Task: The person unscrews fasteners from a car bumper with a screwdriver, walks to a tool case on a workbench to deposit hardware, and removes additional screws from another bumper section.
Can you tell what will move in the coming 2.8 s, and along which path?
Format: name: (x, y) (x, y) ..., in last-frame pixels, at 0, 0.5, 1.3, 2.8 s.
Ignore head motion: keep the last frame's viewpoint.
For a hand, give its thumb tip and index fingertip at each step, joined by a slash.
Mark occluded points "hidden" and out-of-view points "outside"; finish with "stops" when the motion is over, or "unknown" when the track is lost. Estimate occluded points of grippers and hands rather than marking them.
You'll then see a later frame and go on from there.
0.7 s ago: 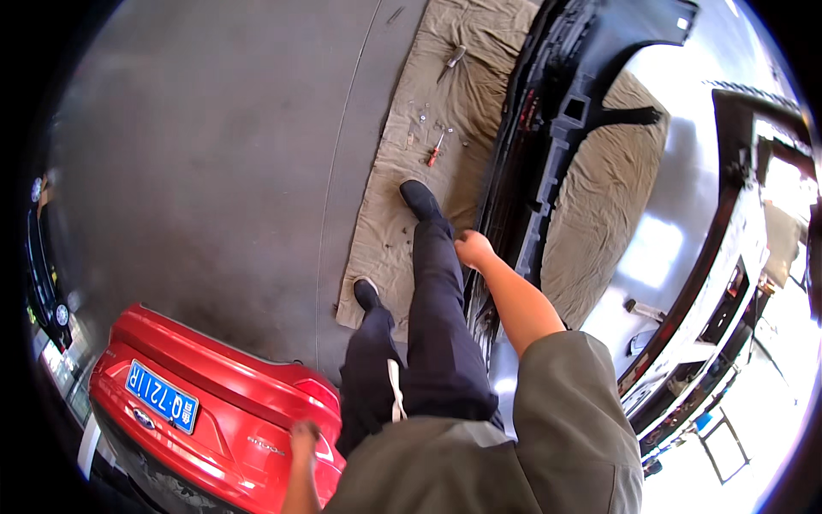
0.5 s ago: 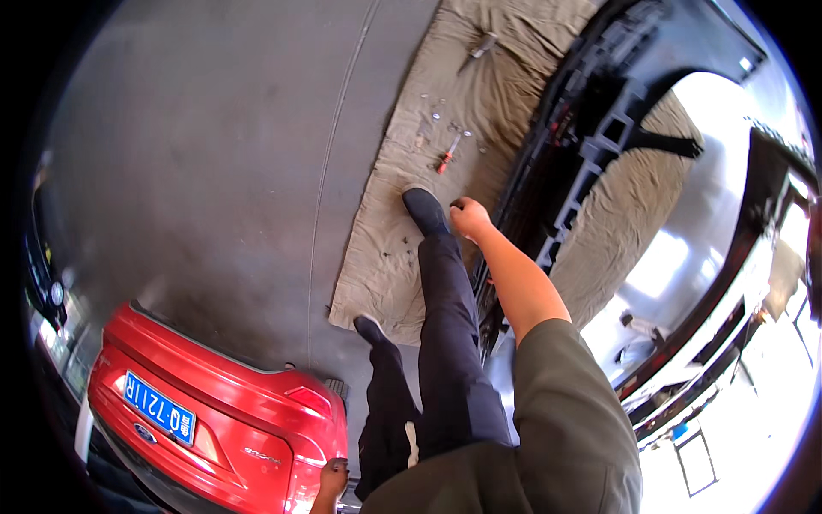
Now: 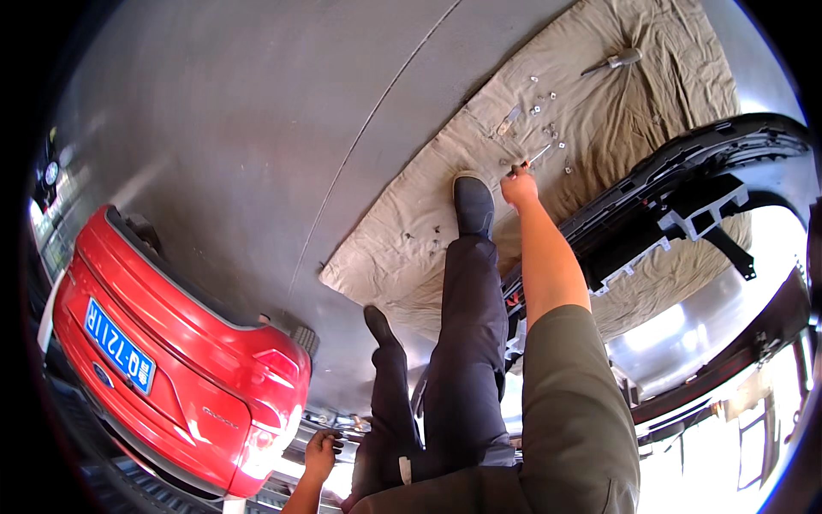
orange-handled screwdriver: (527, 163) (463, 308) (311, 458) (304, 446)
small dark metal hardware: (333, 441) (383, 462) (403, 450) (360, 448)
left hand: (330, 438)/(337, 436) (380, 463)/(384, 457) (401, 453)/(404, 447) (358, 448)/(358, 446)
right hand: (504, 178)/(511, 168) (473, 309)/(469, 291) (315, 456)/(317, 457) (304, 444)/(304, 445)

